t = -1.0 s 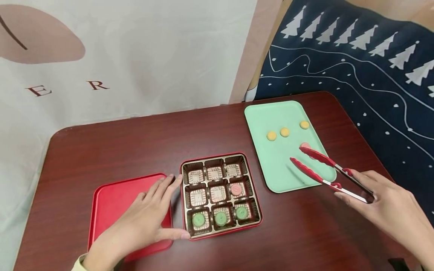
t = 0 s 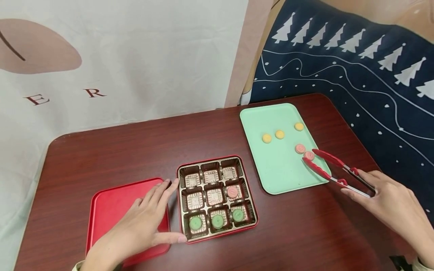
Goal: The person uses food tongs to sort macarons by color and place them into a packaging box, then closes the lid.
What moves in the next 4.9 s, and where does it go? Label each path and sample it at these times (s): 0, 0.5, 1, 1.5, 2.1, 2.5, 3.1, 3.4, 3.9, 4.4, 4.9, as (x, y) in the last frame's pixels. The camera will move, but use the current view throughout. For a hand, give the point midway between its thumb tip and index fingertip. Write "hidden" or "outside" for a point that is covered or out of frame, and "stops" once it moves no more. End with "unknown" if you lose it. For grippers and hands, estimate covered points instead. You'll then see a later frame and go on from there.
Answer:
red and steel food tongs: (340, 174) (339, 174) (333, 174) (310, 173) (280, 189) (264, 197) (257, 199) (258, 198) (281, 186) (307, 175) (321, 172)
pink macaron: (309, 156) (309, 156) (300, 155) (275, 156) (242, 175) (225, 185) (218, 189) (214, 195) stops
right hand: (347, 184) (346, 185) (338, 184) (318, 185) (287, 198) (271, 205) (264, 207) (267, 207) (286, 195) (313, 184) (327, 181)

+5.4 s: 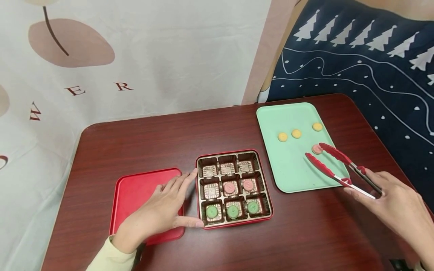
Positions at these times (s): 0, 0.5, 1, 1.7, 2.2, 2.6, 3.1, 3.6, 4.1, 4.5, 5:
red and steel food tongs: (345, 172) (348, 171) (347, 169) (346, 168) (343, 168) (336, 170) (315, 175) (291, 181) (275, 186) (264, 191) (254, 194)
pink macaron: (317, 149) (317, 149) (317, 149) (317, 148) (312, 146) (301, 147) (278, 154) (252, 162) (237, 171) (224, 178) (215, 184)
right hand: (350, 182) (353, 182) (354, 179) (352, 177) (349, 176) (343, 178) (321, 186) (297, 190) (281, 194) (268, 199) (262, 202)

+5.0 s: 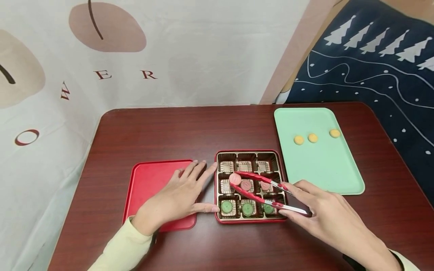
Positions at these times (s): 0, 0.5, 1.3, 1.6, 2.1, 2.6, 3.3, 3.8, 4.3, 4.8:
red and steel food tongs: (271, 193) (266, 192) (297, 177) (303, 175) (315, 171) (319, 167) (324, 163) (325, 160) stops
pink macaron: (235, 179) (231, 181) (231, 193) stops
right hand: (279, 202) (273, 201) (303, 185) (308, 183) (322, 181) (325, 177) (332, 172) (333, 169) (332, 167) (332, 166)

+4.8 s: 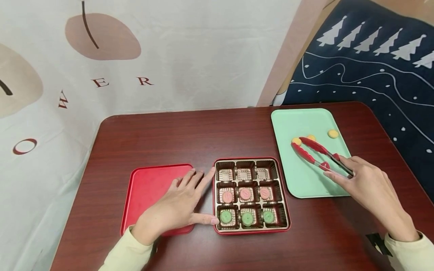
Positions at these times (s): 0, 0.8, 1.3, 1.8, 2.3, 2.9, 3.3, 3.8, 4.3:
red and steel food tongs: (323, 160) (325, 162) (324, 168) (317, 179) (307, 189) (303, 189) (303, 188) (309, 180) (324, 170)
yellow macaron: (296, 142) (297, 141) (291, 145) (280, 155) (271, 167) (262, 171) stops
right hand: (330, 167) (332, 170) (332, 177) (326, 190) (315, 200) (311, 198) (310, 198) (316, 191) (331, 181)

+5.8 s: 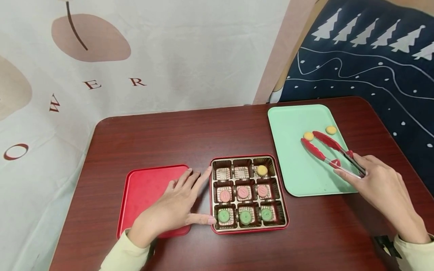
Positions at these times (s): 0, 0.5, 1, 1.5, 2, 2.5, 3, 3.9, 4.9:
red and steel food tongs: (334, 156) (334, 154) (334, 154) (334, 157) (336, 158) (333, 160) (326, 163) (314, 167) (297, 176)
yellow macaron: (309, 136) (308, 136) (308, 137) (308, 138) (308, 139) (303, 140) (294, 143) (279, 148) (261, 158)
right hand: (341, 165) (340, 163) (340, 163) (341, 165) (342, 167) (341, 169) (333, 173) (322, 178) (304, 185)

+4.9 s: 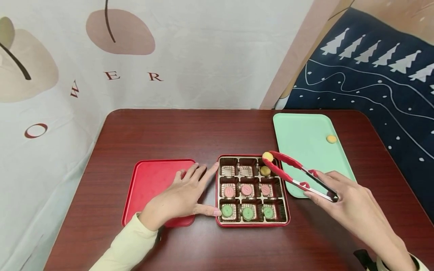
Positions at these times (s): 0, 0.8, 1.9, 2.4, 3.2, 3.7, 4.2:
red and steel food tongs: (300, 176) (290, 181) (282, 184) (280, 185) (295, 175) (317, 169) (331, 163)
yellow macaron: (267, 157) (257, 163) (251, 166) (249, 168) (244, 170) stops
right hand: (305, 185) (295, 190) (288, 192) (285, 192) (301, 185) (323, 179) (337, 172)

